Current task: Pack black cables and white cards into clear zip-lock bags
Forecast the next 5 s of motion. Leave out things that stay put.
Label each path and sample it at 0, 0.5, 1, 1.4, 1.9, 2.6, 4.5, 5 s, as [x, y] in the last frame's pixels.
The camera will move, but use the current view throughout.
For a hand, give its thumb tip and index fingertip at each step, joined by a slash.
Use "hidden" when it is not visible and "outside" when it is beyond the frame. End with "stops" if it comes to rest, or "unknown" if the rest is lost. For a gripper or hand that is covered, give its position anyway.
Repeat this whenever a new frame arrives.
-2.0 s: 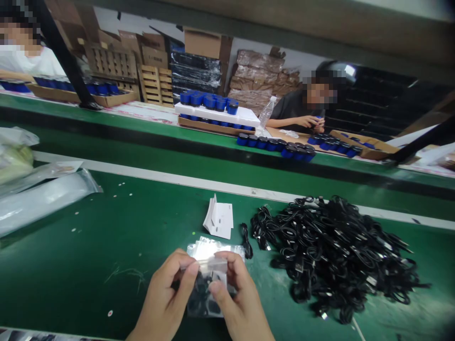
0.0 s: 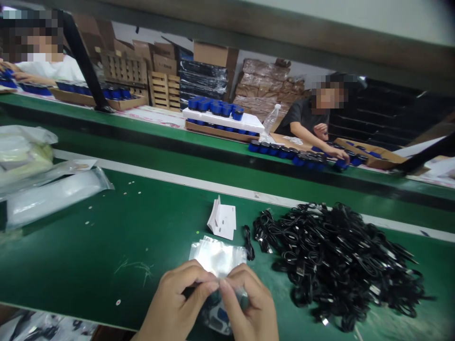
clear zip-lock bag with cable and card: [217, 308] outside hidden hidden hidden hidden hidden hidden
clear zip-lock bag: hidden hidden hidden [214, 266] [211, 266] [192, 273] hidden hidden
left hand: [212, 278]/[214, 294] outside [129, 277]/[140, 279] [201, 273]/[199, 242] [187, 257]/[192, 260] [168, 253]/[170, 252] unknown

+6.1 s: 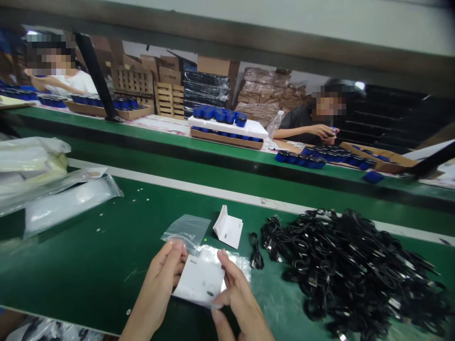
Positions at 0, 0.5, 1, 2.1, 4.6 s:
clear zip-lock bag: [185, 235] [182, 239] [208, 259] [207, 262] [189, 267]
white printed card: [200, 281] [202, 293] [214, 303] [222, 292] [187, 264]
left hand: [187, 241]/[185, 260] [185, 251]/[191, 258] [202, 277]/[206, 281] [207, 287]/[208, 305] [214, 287]/[211, 304]
right hand: [218, 305]/[212, 314] [206, 297]/[218, 274] [228, 303]/[218, 303] [227, 292]/[218, 296] [256, 252]/[259, 254]

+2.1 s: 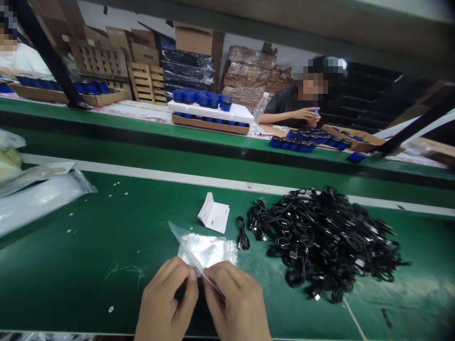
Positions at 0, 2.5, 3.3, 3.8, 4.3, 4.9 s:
clear zip-lock bag: [190, 251] [174, 257] [189, 249] [198, 249] [202, 264] [194, 304]
white printed card: [206, 278] [171, 254] [188, 246] [194, 244] [193, 269] [190, 312]
coiled black cable: [242, 233] [243, 229] [212, 269] [207, 261] [204, 274] [193, 288]
left hand: [191, 274]/[193, 291] [200, 273]/[197, 289] [201, 266]/[202, 280] [204, 273]/[208, 286] [208, 286]/[218, 294] [208, 275]/[201, 283]
right hand: [211, 277]/[202, 281] [241, 234]/[245, 236] [220, 276]/[213, 275] [222, 273]/[211, 273] [219, 268]/[208, 279] [216, 291]/[216, 302]

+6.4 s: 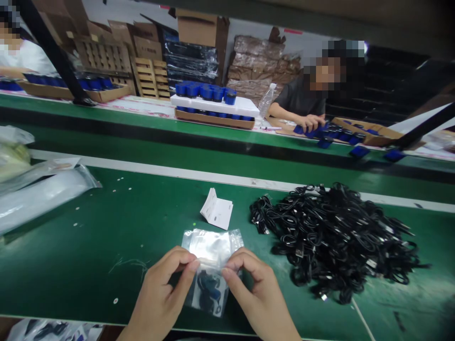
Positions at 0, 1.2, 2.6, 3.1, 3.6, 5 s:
clear zip-lock bag: hidden hidden [215, 256] [212, 270] [202, 272] [195, 261]
left hand: [195, 261]/[196, 271] [209, 272]/[218, 282] unknown
right hand: [225, 266]/[226, 279] [217, 273]/[200, 273] [235, 245]/[243, 246] [238, 251]/[239, 246] [221, 273]/[242, 269] [214, 269]/[210, 282]

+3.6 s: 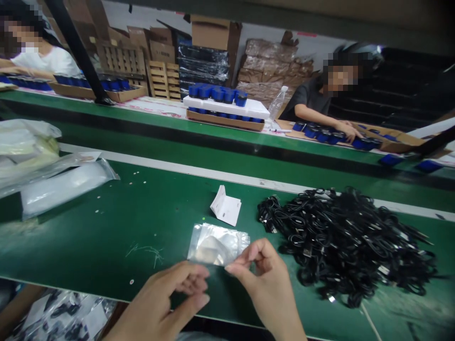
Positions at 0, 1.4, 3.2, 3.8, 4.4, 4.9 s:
clear zip-lock bag: [212, 260] [204, 252] [200, 244] [187, 226] [180, 223] [186, 228]
white printed card: hidden hidden [222, 206] [204, 266] [193, 272] [207, 273]
right hand: [230, 263]/[250, 261] [222, 260]/[218, 272] [219, 192]/[219, 192] [218, 264]/[216, 276] [186, 281]/[180, 289] [221, 280]/[210, 267]

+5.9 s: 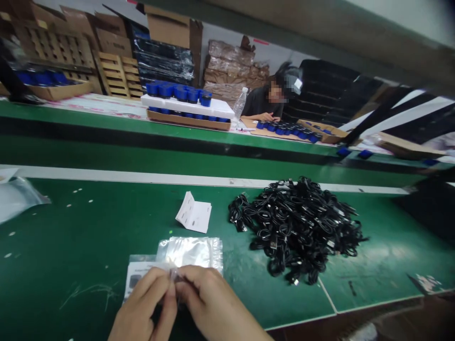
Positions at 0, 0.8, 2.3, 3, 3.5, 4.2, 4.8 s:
clear zip-lock bag: [149, 275] [151, 270] [165, 275] [177, 301] [178, 313] [185, 303] [181, 298]
white printed card: [144, 278] [149, 271] [162, 277] [170, 303] [176, 319] [187, 310] [184, 316]
coiled black cable: hidden [240, 216] [184, 283] [175, 303] [179, 314] [185, 307] [183, 309]
left hand: [172, 287]/[175, 300] [172, 276]/[170, 297] [175, 294]/[185, 296] [190, 311]/[188, 262] [178, 283]/[182, 286] [171, 279]/[172, 292] [173, 287]/[183, 290]
right hand: [182, 279]/[169, 290] [239, 215]/[234, 215] [193, 296]/[190, 294] [197, 296]/[177, 304] [201, 289]/[198, 293] [207, 272]/[208, 289] [182, 293]/[179, 305]

